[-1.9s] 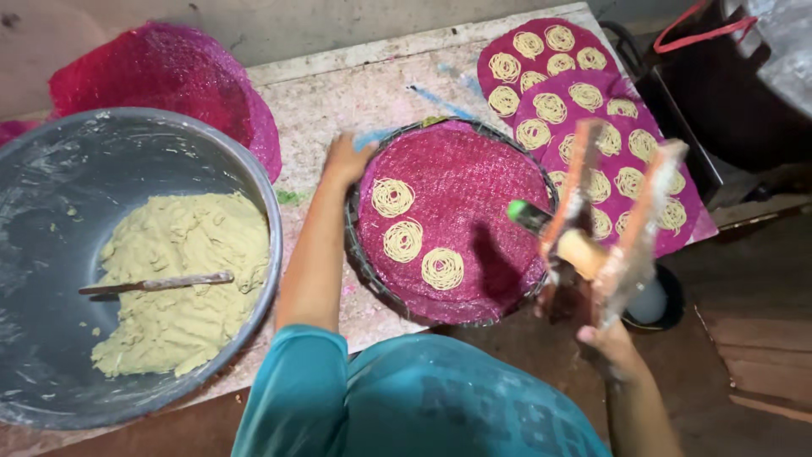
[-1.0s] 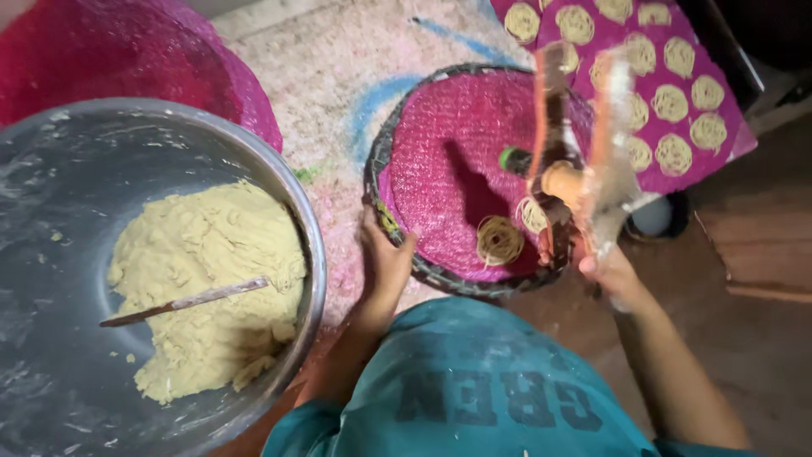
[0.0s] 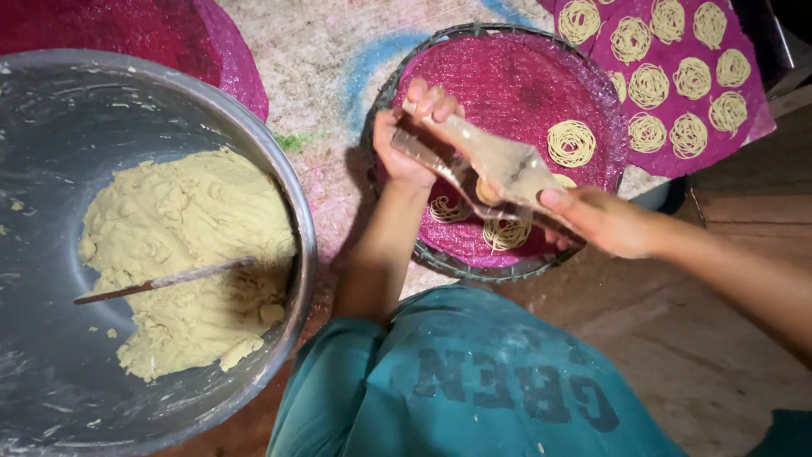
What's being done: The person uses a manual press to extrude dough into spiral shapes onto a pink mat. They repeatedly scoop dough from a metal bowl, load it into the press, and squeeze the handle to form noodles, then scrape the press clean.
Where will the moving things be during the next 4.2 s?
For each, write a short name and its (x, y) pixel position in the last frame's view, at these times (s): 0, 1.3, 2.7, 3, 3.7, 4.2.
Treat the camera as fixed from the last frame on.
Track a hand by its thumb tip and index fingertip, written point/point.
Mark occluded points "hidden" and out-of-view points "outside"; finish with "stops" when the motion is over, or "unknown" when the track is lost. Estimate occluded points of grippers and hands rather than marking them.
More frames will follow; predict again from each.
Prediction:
wooden dough press: (488, 171) (469, 150) (447, 102) (434, 86) (474, 78) (503, 46)
left hand: (395, 110)/(410, 102) (419, 194)/(415, 178) (327, 45)/(356, 51) (309, 20)/(339, 26) (391, 62)/(431, 72) (405, 100)/(389, 70)
right hand: (548, 193)/(551, 240) (523, 181)/(519, 199) (504, 109)/(524, 152) (488, 95)/(504, 136) (523, 98)/(535, 132) (549, 77)/(540, 107)

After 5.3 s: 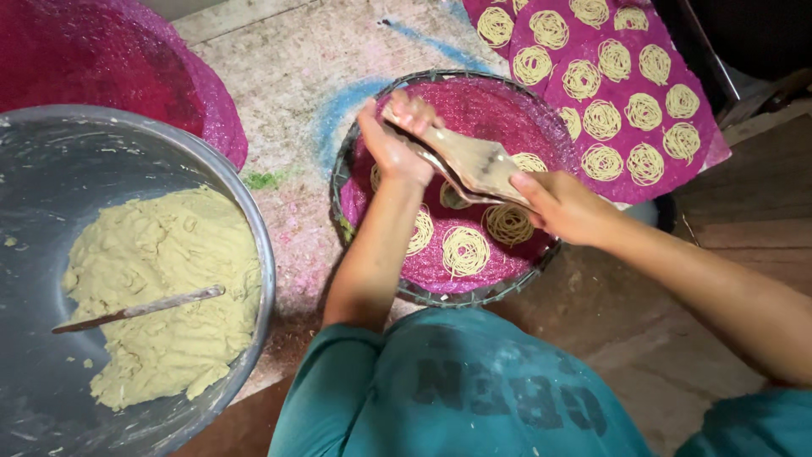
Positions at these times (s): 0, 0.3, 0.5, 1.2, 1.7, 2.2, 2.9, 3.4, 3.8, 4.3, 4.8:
wooden dough press: (467, 165) (487, 146) (465, 162) (510, 155) (543, 133) (609, 147) (624, 161) (524, 178) (572, 280) (435, 403) (466, 316)
left hand: (372, 100)/(396, 119) (391, 83)/(415, 102) (372, 96)/(395, 115) (458, 144)/(478, 156) (422, 175)/(432, 168) (420, 192)/(414, 194) (393, 222)/(404, 215) (495, 219)/(505, 164) (514, 307)/(543, 297) (335, 329)/(353, 311) (437, 374)/(449, 347)
right hand: (517, 178)/(536, 221) (537, 157)/(549, 190) (517, 175)/(524, 208) (559, 172)/(560, 202) (580, 166)/(560, 187) (638, 204)/(588, 219) (646, 217)/(588, 221) (562, 255)/(554, 242) (602, 342)/(630, 261) outside outside

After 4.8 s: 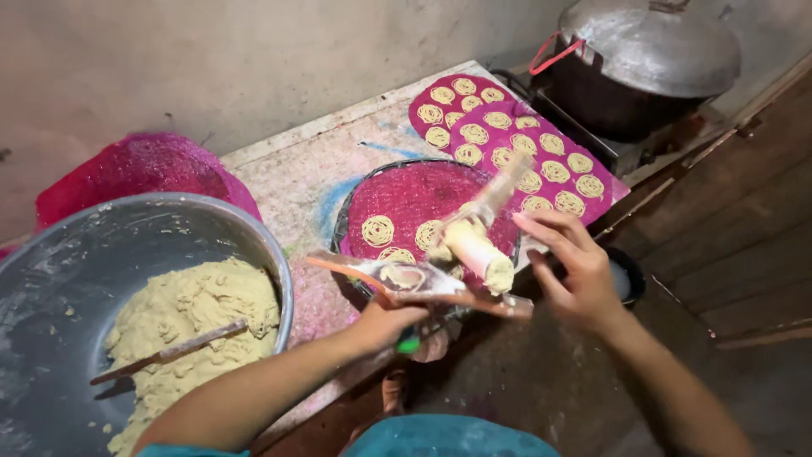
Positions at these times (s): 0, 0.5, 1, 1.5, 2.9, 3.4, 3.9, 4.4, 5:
wooden dough press: (438, 267) (363, 265) (193, 313) (113, 287) (69, 342) (64, 358) (121, 344) (4, 330) (1, 316)
flat wooden spatula: (170, 353) (170, 353) (170, 353) (189, 378) (269, 362) (213, 330) (207, 344) (173, 325) (188, 331)
left hand: (426, 311)/(433, 297) (384, 293)/(377, 262) (239, 317)/(212, 272) (133, 318)/(128, 310) (82, 373)/(39, 313) (82, 384)/(47, 330) (109, 372)/(123, 347) (29, 349)/outside (44, 346)/outside
right hand: (528, 254)/(520, 219) (431, 281)/(440, 272) (198, 294)/(195, 279) (143, 390)/(132, 383) (188, 402)/(201, 398) (74, 373)/(95, 358) (32, 412)/(29, 380) (12, 411)/outside (56, 407)/(50, 378)

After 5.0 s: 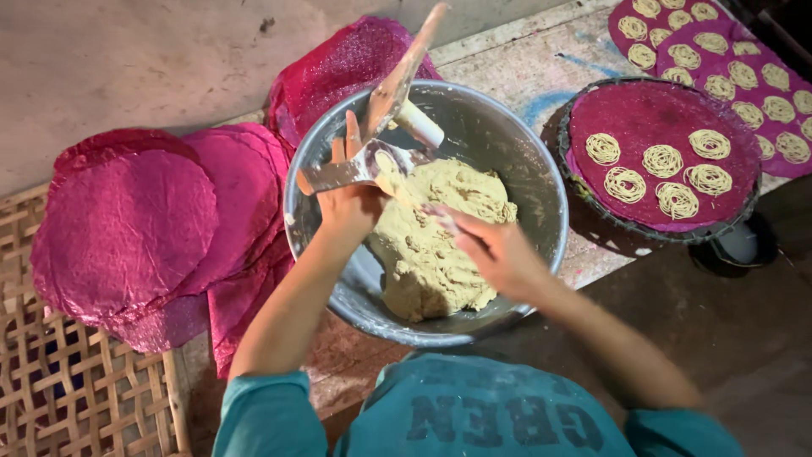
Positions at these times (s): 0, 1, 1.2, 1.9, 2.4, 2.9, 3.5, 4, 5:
wooden dough press: (378, 150) (410, 210) (319, 161) (584, 257) (750, 199) outside (782, 164) (695, 149) (661, 137)
round woven tray with pink mat: (661, 159) (661, 159) (661, 159) (661, 159) (661, 159) (624, 155) (646, 168) (701, 120) (701, 120)
flat wooden spatula: (425, 207) (485, 220) (453, 236) (363, 282) stops
left hand: (395, 187)/(361, 114) (410, 234)/(411, 194) (342, 190)/(338, 182) (560, 273)/(573, 260) (761, 239)/(765, 210) (556, 122)/(557, 124) (592, 192)/(560, 170) (621, 98)/(660, 75) (586, 104)/(601, 104)
right hand: (462, 239)/(449, 213) (477, 235)/(467, 219) (492, 249)/(466, 230) (687, 286)/(685, 247) outside/(748, 212) outside/(798, 239) (776, 223)/(760, 203) (740, 167)/(717, 209) (705, 151)/(724, 179)

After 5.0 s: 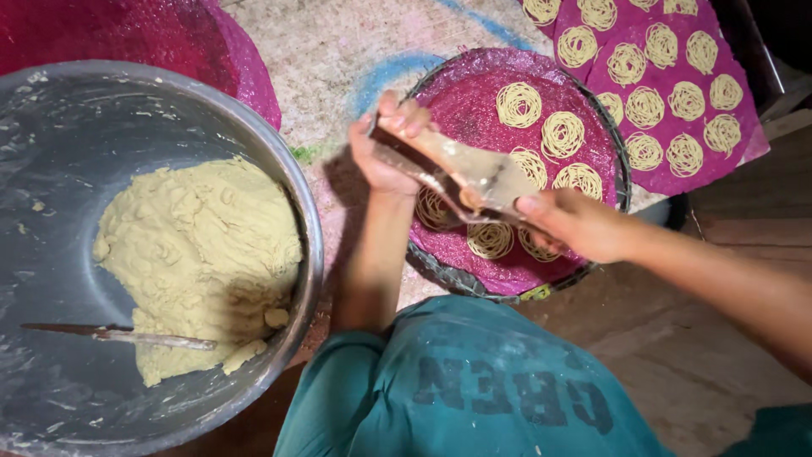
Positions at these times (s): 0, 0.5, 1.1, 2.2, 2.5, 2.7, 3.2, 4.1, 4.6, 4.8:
wooden dough press: (469, 178) (464, 174) (493, 167) (506, 118) (498, 129) (510, 104) (522, 109) (542, 84) (648, 12) (487, 282)
left hand: (367, 114)/(384, 120) (365, 107)/(384, 109) (428, 186)/(437, 181) (412, 50)/(434, 66) (402, 58)/(422, 72) (406, 33)/(429, 51) (423, 36)/(445, 49) (443, 118)/(440, 102) (586, 94)/(608, 44) (492, 264)/(510, 244)
right hand: (525, 204)/(548, 241) (514, 199)/(534, 239) (539, 205)/(532, 230) (555, 137)/(562, 171) (554, 143)/(568, 189) (564, 122)/(569, 157) (571, 128)/(574, 150) (581, 120)/(575, 146) (687, 139)/(698, 86) (616, 350)/(681, 239)

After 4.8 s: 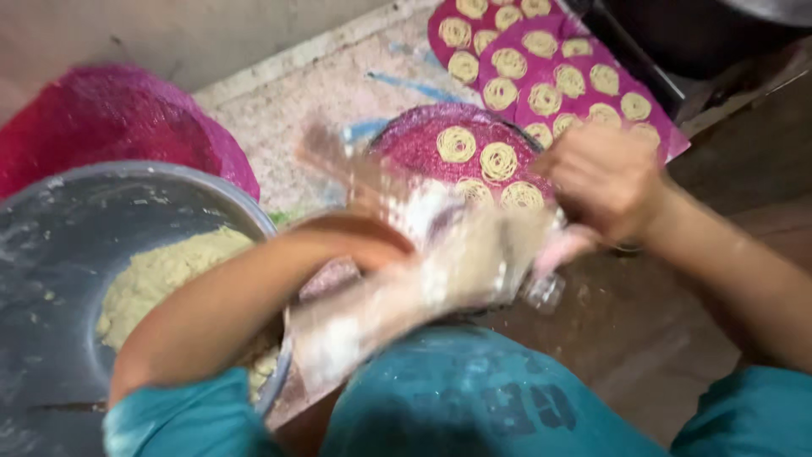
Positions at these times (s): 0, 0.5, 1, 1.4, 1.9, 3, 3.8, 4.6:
wooden dough press: (438, 248) (455, 416) (502, 354) (431, 376) (41, 392) outside (44, 432) (44, 401)
flat wooden spatula: (74, 406) (74, 406) (74, 406) (74, 406) (74, 406) hidden outside outside
left hand: (445, 240)/(458, 225) (407, 383)/(418, 345) (450, 402)/(474, 400) (416, 400)/(427, 378) (85, 429)/(67, 405) outside (69, 439)/(17, 389) (83, 405)/(70, 366)
right hand: (531, 264)/(550, 175) outside/(551, 447) (640, 355)/(638, 358) (508, 422)/(497, 398) (222, 348)/(176, 346) (184, 414)/(188, 396) (158, 439)/(182, 408) outside

